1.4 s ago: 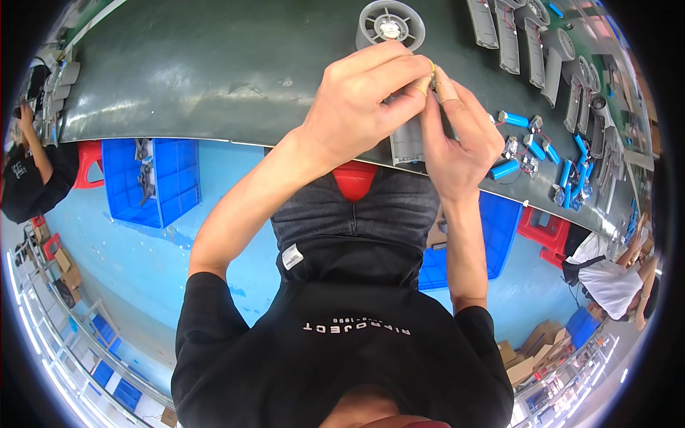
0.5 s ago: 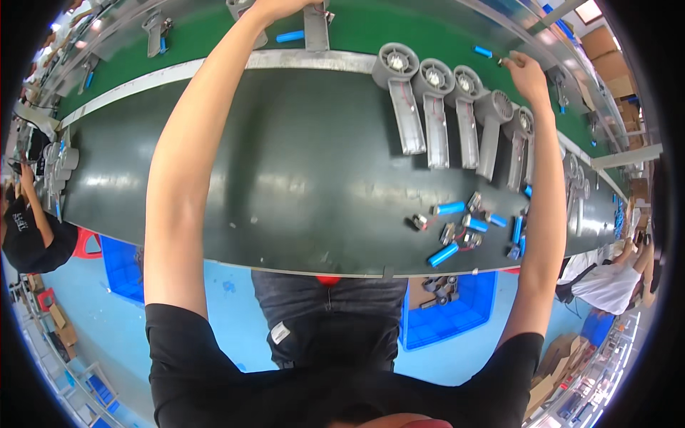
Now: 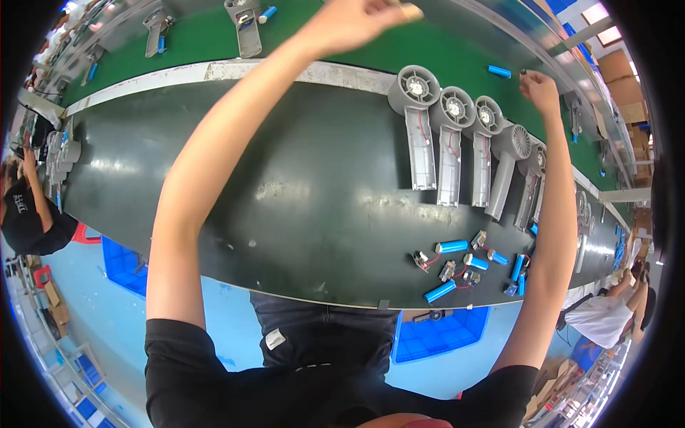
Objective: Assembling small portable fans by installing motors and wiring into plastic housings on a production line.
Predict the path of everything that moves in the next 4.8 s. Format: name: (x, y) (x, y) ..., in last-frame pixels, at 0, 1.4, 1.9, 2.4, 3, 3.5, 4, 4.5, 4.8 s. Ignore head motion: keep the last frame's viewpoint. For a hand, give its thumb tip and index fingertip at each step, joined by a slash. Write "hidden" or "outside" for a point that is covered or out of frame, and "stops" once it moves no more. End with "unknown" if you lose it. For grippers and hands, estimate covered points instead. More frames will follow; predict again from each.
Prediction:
gray fan housing: (417, 123) (316, 218) (322, 216) (319, 220) (318, 223) (319, 225) (322, 226) stops
blue battery with wired circuit board: (500, 72) (340, 270) (347, 262) (349, 258) (361, 241) (354, 264) (358, 261) stops
left hand: (403, 22)/(389, 7) (313, 236)/(317, 219) (329, 227)/(331, 218) (333, 230)/(331, 220) (331, 228)/(330, 219) (335, 231)/(335, 224) (339, 233)/(337, 225) stops
right hand: (520, 77)/(522, 79) (331, 227)/(334, 223) (348, 207)/(347, 217) (354, 214)/(349, 208) (372, 219)/(374, 193) (351, 236)/(352, 211) (356, 234)/(352, 207) (355, 230)/(359, 204) (354, 229)/(358, 210)

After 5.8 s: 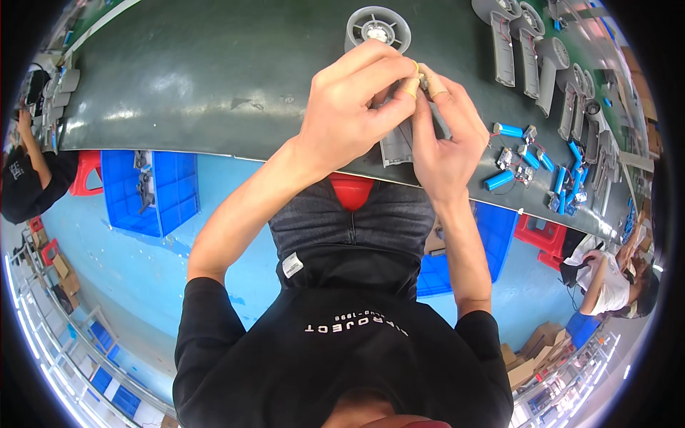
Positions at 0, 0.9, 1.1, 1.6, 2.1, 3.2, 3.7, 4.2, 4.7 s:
gray fan housing: (387, 86) (388, 87) (389, 89) outside outside hidden hidden hidden hidden
blue battery with wired circuit board: (422, 83) (422, 84) (410, 126) (345, 19) outside hidden hidden hidden hidden
gray fan housing: hidden hidden hidden outside outside (384, 72) (373, 90) (383, 89) (384, 88)
blue battery with wired circuit board: hidden hidden hidden outside (527, 10) (458, 147) (426, 134) (427, 135) (418, 132)
left hand: (405, 86)/(412, 73) (406, 87)/(413, 72) (399, 78)/(404, 47) outside outside (365, 134)/(350, 144) (376, 104)/(378, 76) (404, 94)/(412, 78) (406, 91)/(411, 80)
right hand: (420, 94)/(421, 68) (423, 94)/(423, 68) (422, 89)/(428, 67) (543, 25)/(545, 16) outside/(544, 2) (451, 120)/(451, 112) (407, 97)/(407, 84) (441, 86)/(425, 77) (441, 94)/(442, 68)

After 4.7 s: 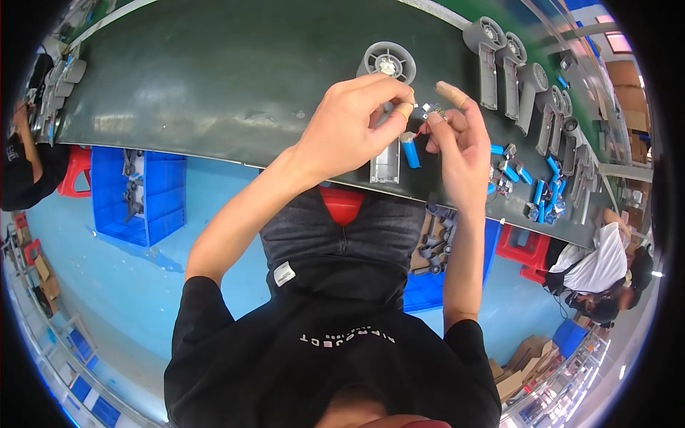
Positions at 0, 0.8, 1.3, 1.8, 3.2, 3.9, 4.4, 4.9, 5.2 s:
gray fan housing: (386, 109) (385, 115) (386, 142) (380, 156) (378, 152) (385, 70) outside outside outside
blue battery with wired circuit board: (411, 150) (412, 146) (414, 144) (412, 147) (407, 142) (399, 108) outside outside outside
gray fan housing: hidden hidden hidden hidden hidden (531, 20) (531, 20) (521, 17) (518, 13)
blue battery with wired circuit board: hidden hidden hidden hidden hidden (524, 39) (524, 39) (517, 36) (513, 30)
left hand: (403, 113)/(408, 103) (396, 119)/(412, 107) (409, 110)/(412, 98) (410, 108)/(417, 101) (419, 104)/(427, 106) (398, 49)/(395, 11) outside outside outside
right hand: (432, 116)/(434, 94) (424, 112)/(413, 114) (421, 112)/(429, 92) (424, 116)/(429, 96) (422, 115)/(434, 93) (422, 81)/(421, 64) (529, 24)/(536, 36) (531, 23)/(526, 27) (515, 6)/(514, 14)

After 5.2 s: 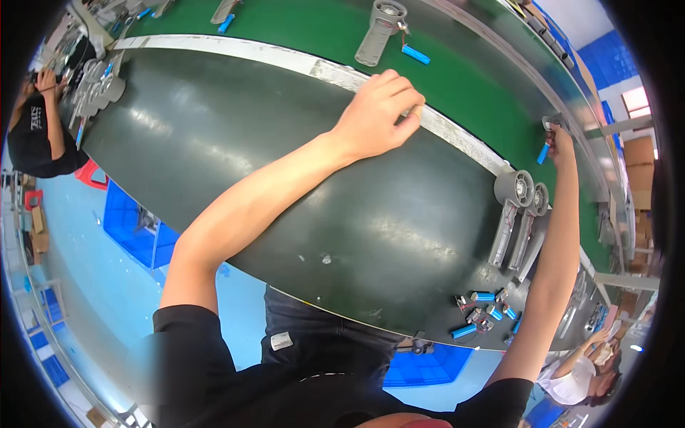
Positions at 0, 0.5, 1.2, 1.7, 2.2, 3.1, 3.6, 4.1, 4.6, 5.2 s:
gray fan housing: (551, 128) (442, 223) (392, 271) (393, 257) (393, 258) (395, 264) (397, 265) (396, 267) stops
blue battery with wired circuit board: (543, 153) (440, 302) (416, 311) (394, 312) (400, 307) (420, 283) (423, 284) (423, 285) (424, 287) (422, 291)
left hand: (416, 113)/(416, 109) (464, 202)/(453, 136) (414, 261)/(429, 244) (398, 270)/(408, 266) (404, 268)/(414, 267) (408, 271)/(414, 269) (411, 270)/(417, 269) stops
right hand: (551, 118)/(547, 127) (450, 240)/(440, 250) (405, 276)/(411, 268) (437, 273)/(432, 259) (441, 291)/(448, 262) (418, 271)/(429, 255) (417, 273)/(429, 262) (417, 274)/(428, 264) (418, 272)/(428, 268) (418, 275)/(427, 273)

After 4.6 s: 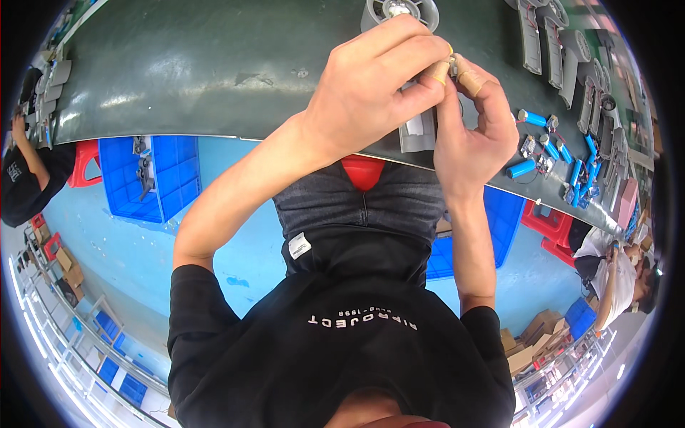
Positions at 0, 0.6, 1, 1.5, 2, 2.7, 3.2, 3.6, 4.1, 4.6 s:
gray fan housing: (409, 73) (409, 75) (408, 70) (410, 45) outside hidden hidden hidden hidden hidden
blue battery with wired circuit board: (454, 68) (451, 72) (448, 72) (448, 53) outside hidden hidden hidden hidden hidden
gray fan housing: (529, 28) (529, 28) (529, 28) (529, 28) (529, 28) (486, 10) (411, 53) (414, 58) (421, 57) (422, 56)
blue battery with wired circuit board: (532, 118) (532, 118) (532, 118) (532, 118) (532, 118) (513, 124) (508, 124) (461, 132) (458, 123) (458, 127)
left hand: (433, 70)/(443, 52) (430, 67)/(441, 55) (429, 67)/(438, 55) (411, 18)/outside unknown
right hand: (441, 77)/(451, 66) (441, 77)/(452, 66) (440, 78)/(450, 63) (465, 71)/(480, 43) (567, 115)/(566, 105) (515, 149)/(501, 122) (533, 111)/(537, 90) (474, 82)/(463, 74) (447, 70)/(454, 65) (444, 72)/(451, 66)

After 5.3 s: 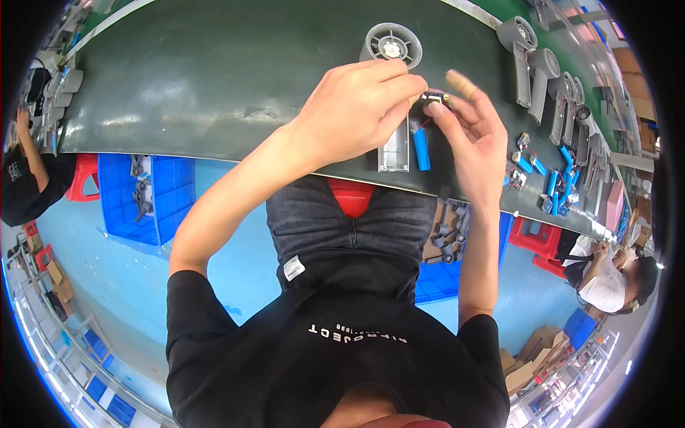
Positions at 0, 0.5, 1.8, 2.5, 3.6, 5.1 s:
gray fan housing: (393, 96) (390, 99) (395, 105) (402, 104) outside hidden
blue battery with wired circuit board: (421, 148) (415, 147) (418, 144) (438, 103) hidden hidden
gray fan housing: (520, 60) (520, 60) (520, 60) (520, 60) (520, 60) (398, 83)
blue battery with wired circuit board: (538, 165) (538, 165) (538, 165) (538, 165) (538, 165) (504, 148)
left hand: (406, 98)/(418, 88) (410, 98)/(419, 88) (414, 100)/(428, 88) (419, 98)/(430, 86) outside (407, 87)/(418, 70)
right hand: (437, 108)/(441, 80) (418, 109)/(422, 85) (422, 103)/(432, 92) (427, 104)/(434, 90) (554, 56)/(555, 54) (538, 129)/(539, 108)

